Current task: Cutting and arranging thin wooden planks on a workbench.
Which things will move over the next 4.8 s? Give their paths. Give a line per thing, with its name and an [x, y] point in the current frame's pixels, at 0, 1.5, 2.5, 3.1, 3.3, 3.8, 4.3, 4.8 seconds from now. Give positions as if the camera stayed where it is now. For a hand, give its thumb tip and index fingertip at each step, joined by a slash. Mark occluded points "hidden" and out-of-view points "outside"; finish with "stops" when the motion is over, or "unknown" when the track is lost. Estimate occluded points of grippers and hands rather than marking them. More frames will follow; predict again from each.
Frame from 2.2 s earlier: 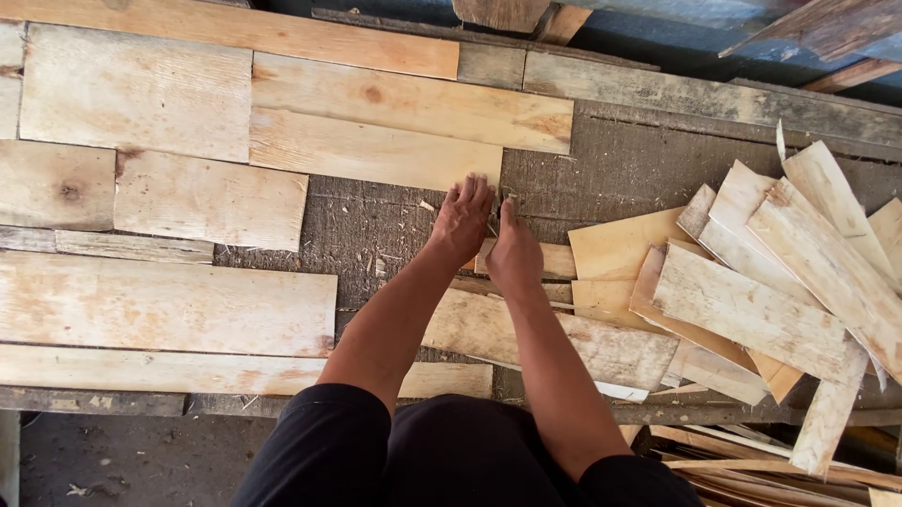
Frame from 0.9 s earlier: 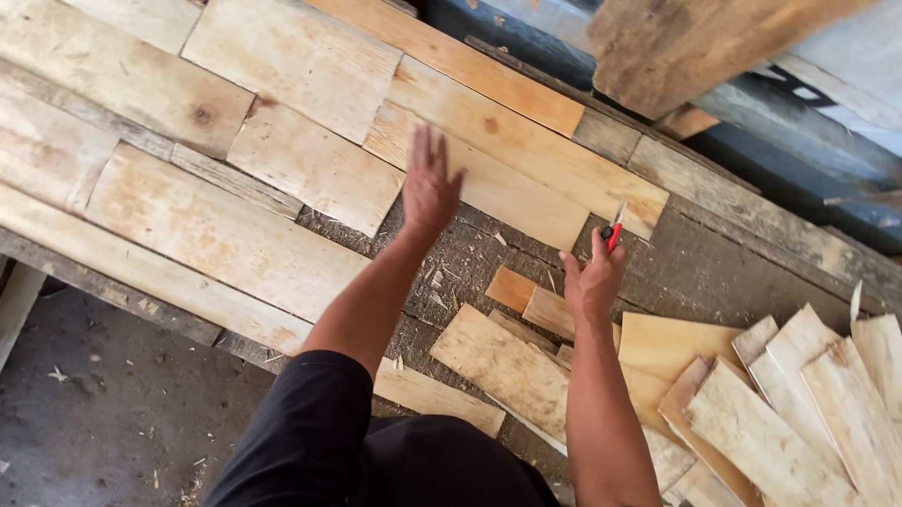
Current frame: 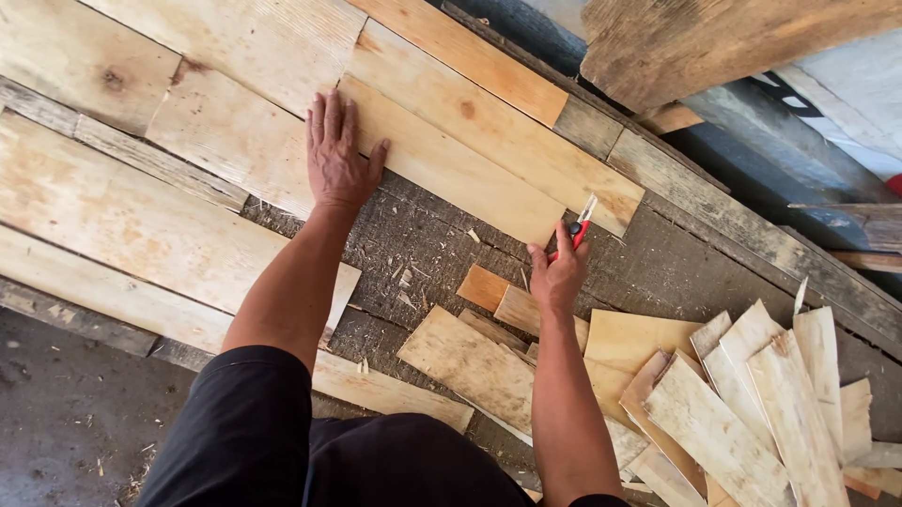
red utility knife: [579, 232] [352, 87] [350, 89] [371, 86] [382, 94] [335, 55] [334, 74] [336, 74]
pale narrow wooden plank: [451, 166] [410, 153] [399, 151] [387, 145] [412, 152] [382, 165] [357, 177] [344, 172]
left hand: [385, 141]/[348, 98] [384, 124]/[322, 90] [380, 122]/[316, 89] [366, 152]/[303, 141] [434, 185]/[410, 168] [372, 175]/[372, 160] [335, 178]/[321, 159] [380, 215]/[328, 158]
right hand: [530, 246]/[562, 223] [381, 103]/[357, 71] [381, 110]/[358, 79] [405, 110]/[380, 72] [411, 118]/[388, 73] [359, 88]/[326, 29] [350, 101]/[334, 51] [356, 100]/[340, 54]

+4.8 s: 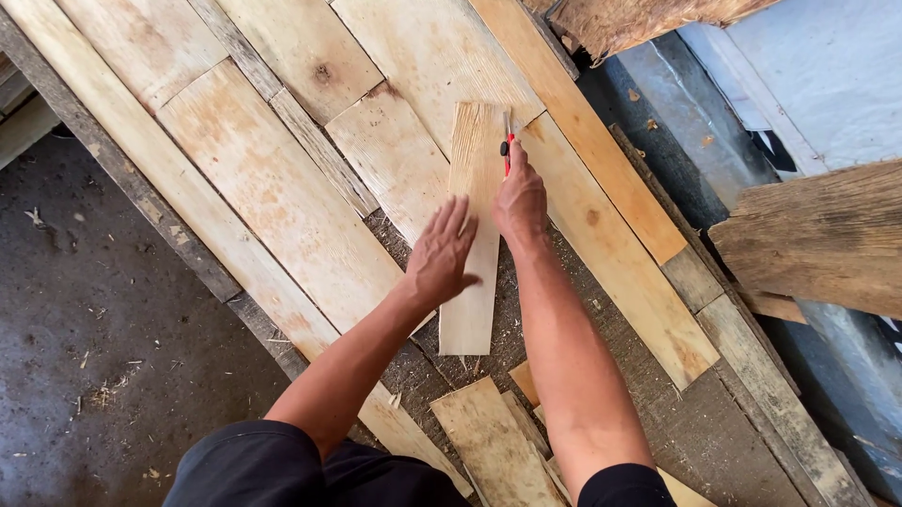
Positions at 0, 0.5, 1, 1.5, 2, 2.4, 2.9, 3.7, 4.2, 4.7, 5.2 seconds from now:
red utility knife: [507, 151] [510, 141] [509, 136] [506, 134] [507, 145] [506, 159] [506, 174] [501, 194] [500, 203] [498, 217] [495, 239]
left hand: [482, 277]/[468, 210] [467, 300]/[472, 214] stops
right hand: [510, 177]/[519, 139] [507, 172]/[523, 126] [507, 169]/[522, 123] [509, 167]/[515, 121] [511, 177]/[518, 133] [510, 191]/[517, 146] [507, 205]/[517, 162] [500, 221]/[514, 181] [501, 229]/[512, 190] [495, 243]/[509, 204] [496, 264]/[506, 228]

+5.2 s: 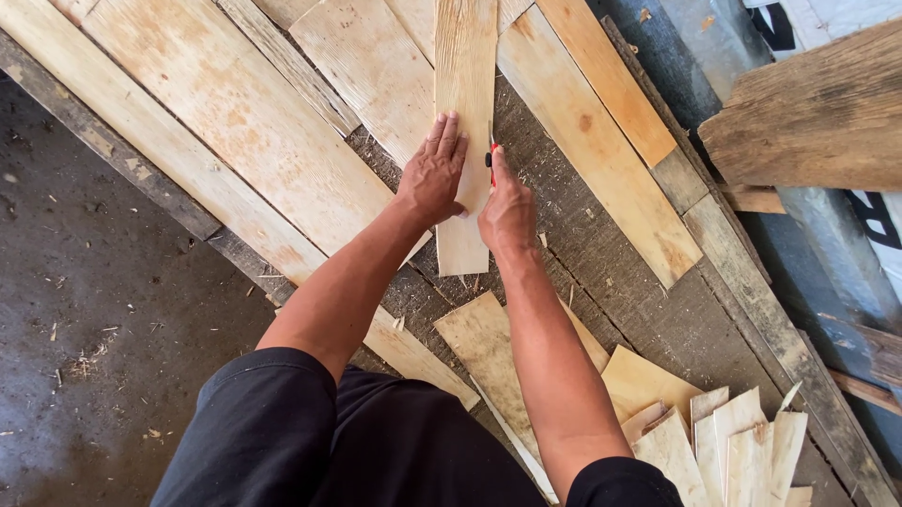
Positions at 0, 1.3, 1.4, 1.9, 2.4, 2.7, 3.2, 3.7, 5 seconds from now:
red utility knife: [492, 159] [492, 223] [493, 226] [494, 252] [498, 271] [498, 283] [520, 187] [493, 49] [492, 49]
right hand: [494, 186]/[504, 146] [494, 254]/[501, 214] [495, 257]/[503, 218] [496, 282]/[504, 244] [499, 300]/[506, 265] [498, 314]/[505, 277] [521, 211]/[529, 165] [494, 81]/[506, 29] [493, 79]/[506, 28]

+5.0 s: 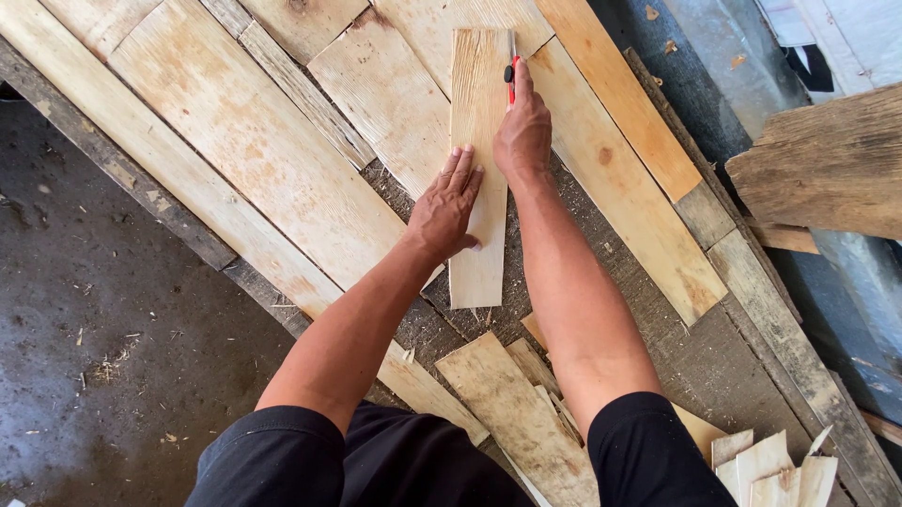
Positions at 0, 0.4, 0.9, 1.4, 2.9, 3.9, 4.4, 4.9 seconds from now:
red utility knife: [512, 76] [512, 66] [511, 85] [506, 134] [524, 157] [499, 144] [499, 158] [499, 183]
right hand: [512, 106]/[528, 55] [517, 106]/[527, 52] [517, 123]/[525, 66] [504, 161]/[517, 115] [530, 187]/[537, 142] [499, 171]/[514, 127] [500, 184]/[511, 140] [499, 206]/[511, 167]

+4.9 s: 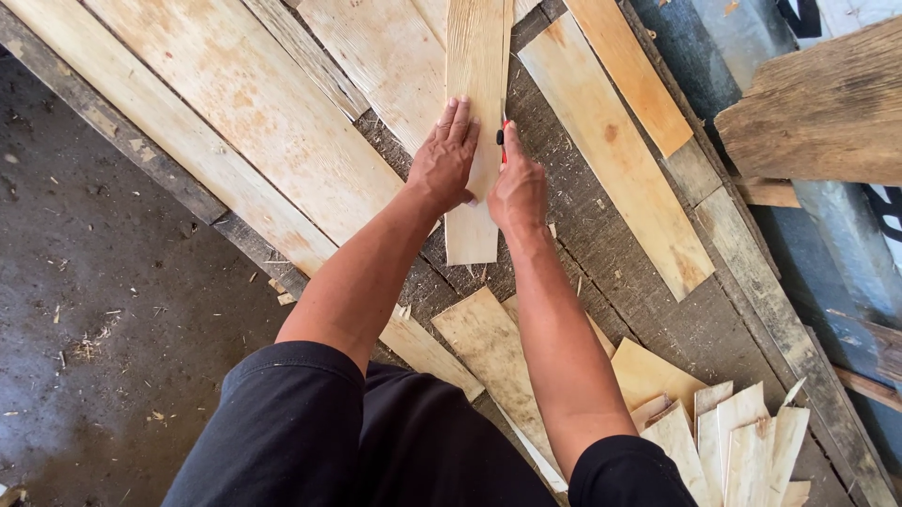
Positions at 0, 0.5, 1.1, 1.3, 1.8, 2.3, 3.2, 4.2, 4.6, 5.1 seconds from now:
red utility knife: [503, 139] [503, 168] [503, 205] [506, 214] [506, 238] [505, 259] [510, 279] [515, 154] [511, 168] [513, 272]
right hand: [503, 163]/[516, 123] [504, 192]/[515, 153] [505, 232]/[515, 190] [506, 242]/[516, 201] [503, 263]/[515, 225] [502, 287]/[516, 248] [506, 309]/[518, 271] [512, 180]/[528, 139] [511, 190]/[521, 155] [513, 304]/[521, 261]

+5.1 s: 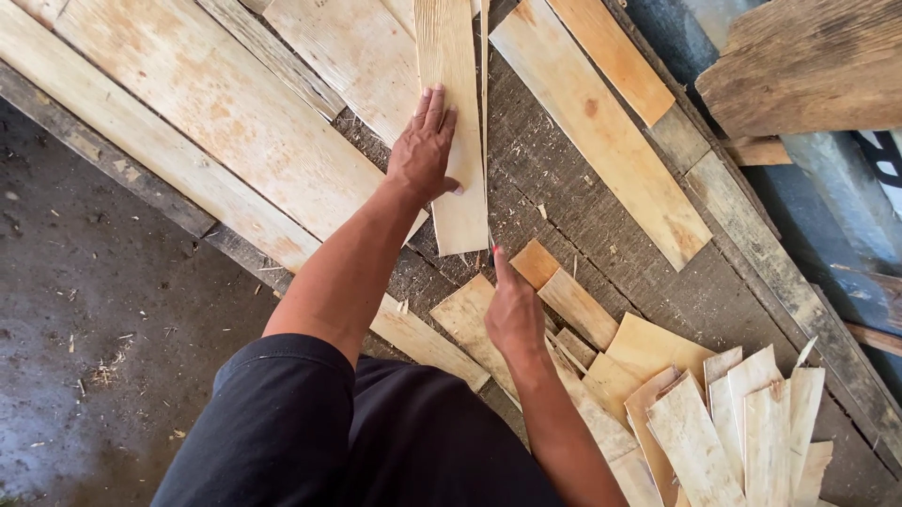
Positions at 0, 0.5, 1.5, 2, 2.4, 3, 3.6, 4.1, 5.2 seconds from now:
red utility knife: [496, 256] [567, 288] [576, 297] stops
pale narrow wooden plank: [454, 111] [454, 113] [454, 120] [439, 125] [322, 123] [142, 245] [438, 267] [493, 304] [493, 304]
thin wood sliver: [485, 106] [485, 106] [488, 107] [489, 119] [484, 125] hidden hidden hidden hidden
left hand: [460, 198]/[449, 103] [460, 203]/[452, 105] [444, 222]/[426, 205] [437, 224]/[439, 222] [363, 248]/[364, 242] [319, 338]/[308, 322] [476, 328]/[478, 329] [437, 152]/[437, 158] [499, 51]/[509, 12]
right hand: [502, 288]/[505, 245] [557, 310]/[584, 286] [491, 204]/[494, 195] [490, 203]/[502, 193] [481, 211]/[485, 204] [353, 421]/[342, 376] [555, 337]/[553, 327] [595, 340]/[598, 338] [656, 265]/[674, 267]

